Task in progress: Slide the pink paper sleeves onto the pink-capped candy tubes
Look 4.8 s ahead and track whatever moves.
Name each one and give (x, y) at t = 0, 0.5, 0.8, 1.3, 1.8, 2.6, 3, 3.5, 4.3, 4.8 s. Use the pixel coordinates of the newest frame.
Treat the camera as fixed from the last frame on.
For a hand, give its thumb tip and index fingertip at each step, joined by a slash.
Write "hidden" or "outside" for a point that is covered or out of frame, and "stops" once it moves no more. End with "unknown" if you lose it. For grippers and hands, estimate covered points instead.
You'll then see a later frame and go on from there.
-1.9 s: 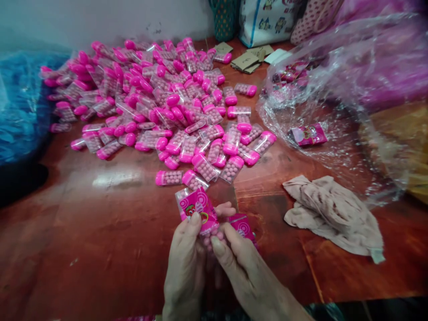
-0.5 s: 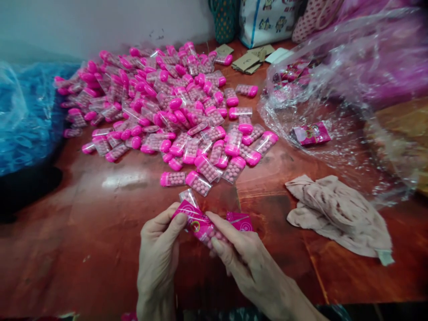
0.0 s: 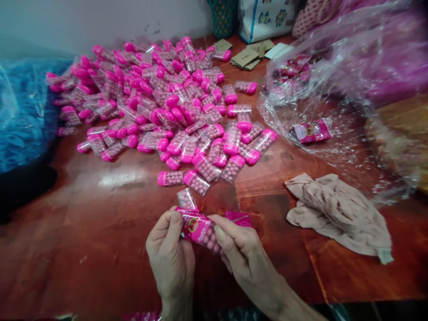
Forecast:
pink-capped candy tube: (208, 235) (214, 227) (216, 229) (212, 227) (213, 230) (214, 236) (214, 240) (208, 241) (205, 252) (195, 250)
pink printed sleeve: (194, 226) (195, 210) (197, 215) (194, 201) (191, 204) (193, 209) (199, 224) (196, 225) (198, 245) (190, 243)
left hand: (180, 211)/(182, 219) (201, 216)/(210, 211) (208, 223)/(217, 210) (203, 211)/(218, 209) (203, 220)/(218, 215) (205, 224)/(220, 218) (213, 236)/(232, 232) (201, 233)/(220, 228) (207, 255)/(222, 258) (190, 245)/(183, 223)
right hand: (218, 231)/(203, 223) (214, 243)/(212, 227) (217, 249)/(216, 223) (217, 252)/(215, 224) (216, 255)/(215, 222) unknown

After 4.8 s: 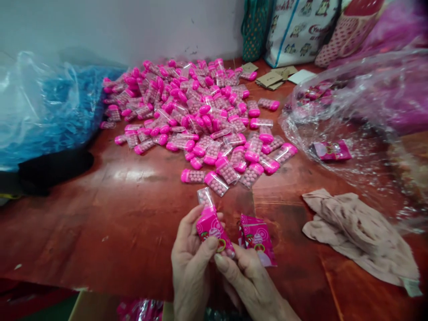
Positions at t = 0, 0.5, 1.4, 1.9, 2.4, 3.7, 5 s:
pink-capped candy tube: (218, 239) (215, 241) (232, 260) (232, 260) (229, 260) (226, 231) (243, 225)
pink printed sleeve: (214, 233) (214, 239) (232, 263) (232, 263) (229, 263) (226, 232) (243, 225)
left hand: (215, 233)/(208, 214) (214, 238)/(206, 228) (233, 244)/(234, 231) (235, 253)/(234, 238) (230, 249)/(232, 240) (223, 230)/(219, 220) (219, 227)/(222, 227)
right hand: (216, 256)/(217, 276) (219, 260)/(219, 241) (239, 236)/(242, 247) (242, 236)/(246, 250) (240, 235)/(243, 249) (238, 245)/(229, 226) (251, 236)/(236, 229)

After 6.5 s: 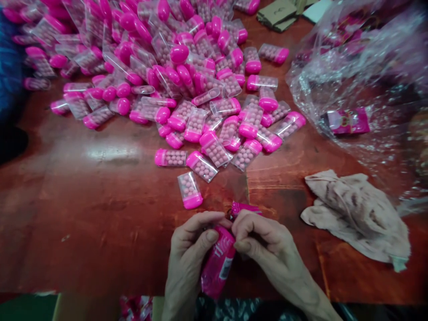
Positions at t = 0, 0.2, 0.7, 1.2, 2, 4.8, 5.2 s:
pink-capped candy tube: (218, 259) (217, 261) (220, 271) (220, 282) (200, 244) hidden hidden
pink printed sleeve: (218, 261) (217, 263) (221, 275) (220, 286) (201, 246) hidden hidden
beige cloth rag: (356, 214) (356, 214) (356, 214) (356, 214) (356, 214) (369, 225) (368, 228)
left hand: (219, 229)/(222, 218) (219, 227)/(220, 221) (232, 257)/(230, 230) (225, 261)/(219, 248) (195, 221)/(187, 221) (381, 214)/(380, 207) (229, 231)/(238, 221)
right hand: (232, 239)/(242, 251) (232, 243)/(239, 249) (241, 244)/(247, 263) (235, 248)/(235, 258) (224, 270)/(216, 253) (381, 199)/(355, 208) (280, 241)/(289, 236)

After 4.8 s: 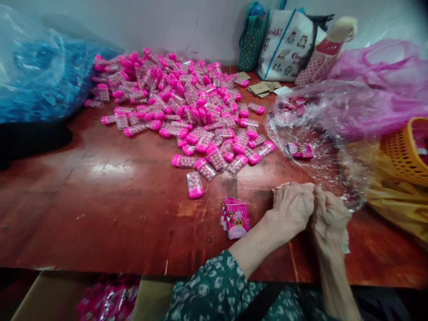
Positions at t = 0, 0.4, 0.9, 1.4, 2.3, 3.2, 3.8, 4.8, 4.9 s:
pink printed sleeve: (237, 219) (237, 219) (241, 213) (252, 217) (235, 217) (229, 217) (231, 222) (225, 210) (216, 207)
left hand: (314, 199)/(318, 199) (223, 201)/(228, 197) (232, 218)/(230, 209) (232, 215)/(226, 200) (240, 213)/(236, 211) (228, 208)/(218, 207) (226, 210)/(222, 212) (222, 205)/(226, 203) (214, 200)/(216, 197)
right hand: (317, 193)/(308, 204) (256, 217)/(264, 219) (248, 211)/(247, 222) (260, 215)/(258, 230) (240, 222)/(234, 235) (242, 217)/(233, 214) (240, 218)/(234, 218) (238, 213)/(237, 203) (247, 202)/(245, 195)

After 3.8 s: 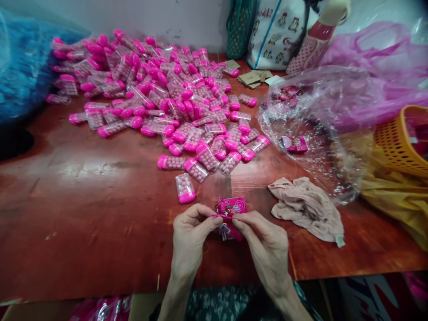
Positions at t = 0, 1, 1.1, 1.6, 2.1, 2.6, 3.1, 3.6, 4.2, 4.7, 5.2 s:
pink-capped candy tube: (230, 162) (230, 162) (230, 162) (230, 162) (232, 167) (218, 199) (213, 221) (214, 213) (220, 216) (225, 212) (222, 210)
pink printed sleeve: (227, 225) (219, 212) (208, 210) (193, 216) (172, 202) (174, 197) (185, 203) (185, 188) (192, 193) (199, 188) (207, 187)
left hand: (221, 215)/(217, 218) (216, 212)/(220, 209) (207, 207)/(209, 203) (188, 207)/(191, 204) (161, 194)/(166, 195) (165, 190)/(169, 191) (179, 192)/(182, 192) (194, 194)/(193, 184) (209, 210)/(209, 206) (214, 203)/(215, 202) (216, 198)/(218, 201)
right hand: (237, 223)/(230, 224) (234, 219)/(233, 208) (243, 206)/(241, 199) (227, 201)/(227, 221) (228, 176)/(222, 161) (214, 204)/(216, 177) (210, 223)/(211, 199) (208, 214)/(210, 202) (220, 216)/(209, 200) (221, 218)/(223, 198) (223, 206)/(235, 188)

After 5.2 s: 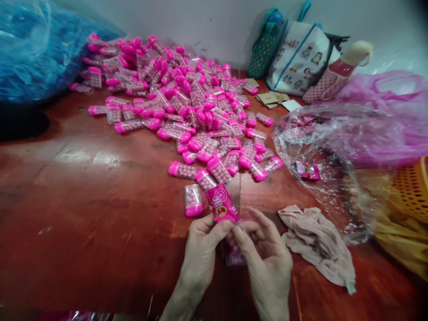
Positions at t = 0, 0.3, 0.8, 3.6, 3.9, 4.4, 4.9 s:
pink-capped candy tube: (233, 233) (231, 224) (228, 223) hidden hidden hidden hidden
pink printed sleeve: (222, 205) (217, 203) (213, 201) hidden hidden hidden hidden
pink printed sleeve: (241, 246) (241, 246) (241, 246) (241, 246) (245, 241) (260, 232) (257, 231)
left hand: (231, 220)/(233, 223) (223, 214)/(229, 230) (222, 215)/(230, 222) (190, 249)/(190, 233) (231, 245)/(234, 229) (232, 246)/(228, 224) (241, 239)/(241, 215)
right hand: (237, 230)/(250, 211) (231, 235)/(236, 216) (232, 233)/(232, 219) (325, 224)/(312, 223) (252, 249)/(261, 248) (268, 242)/(259, 250) unknown

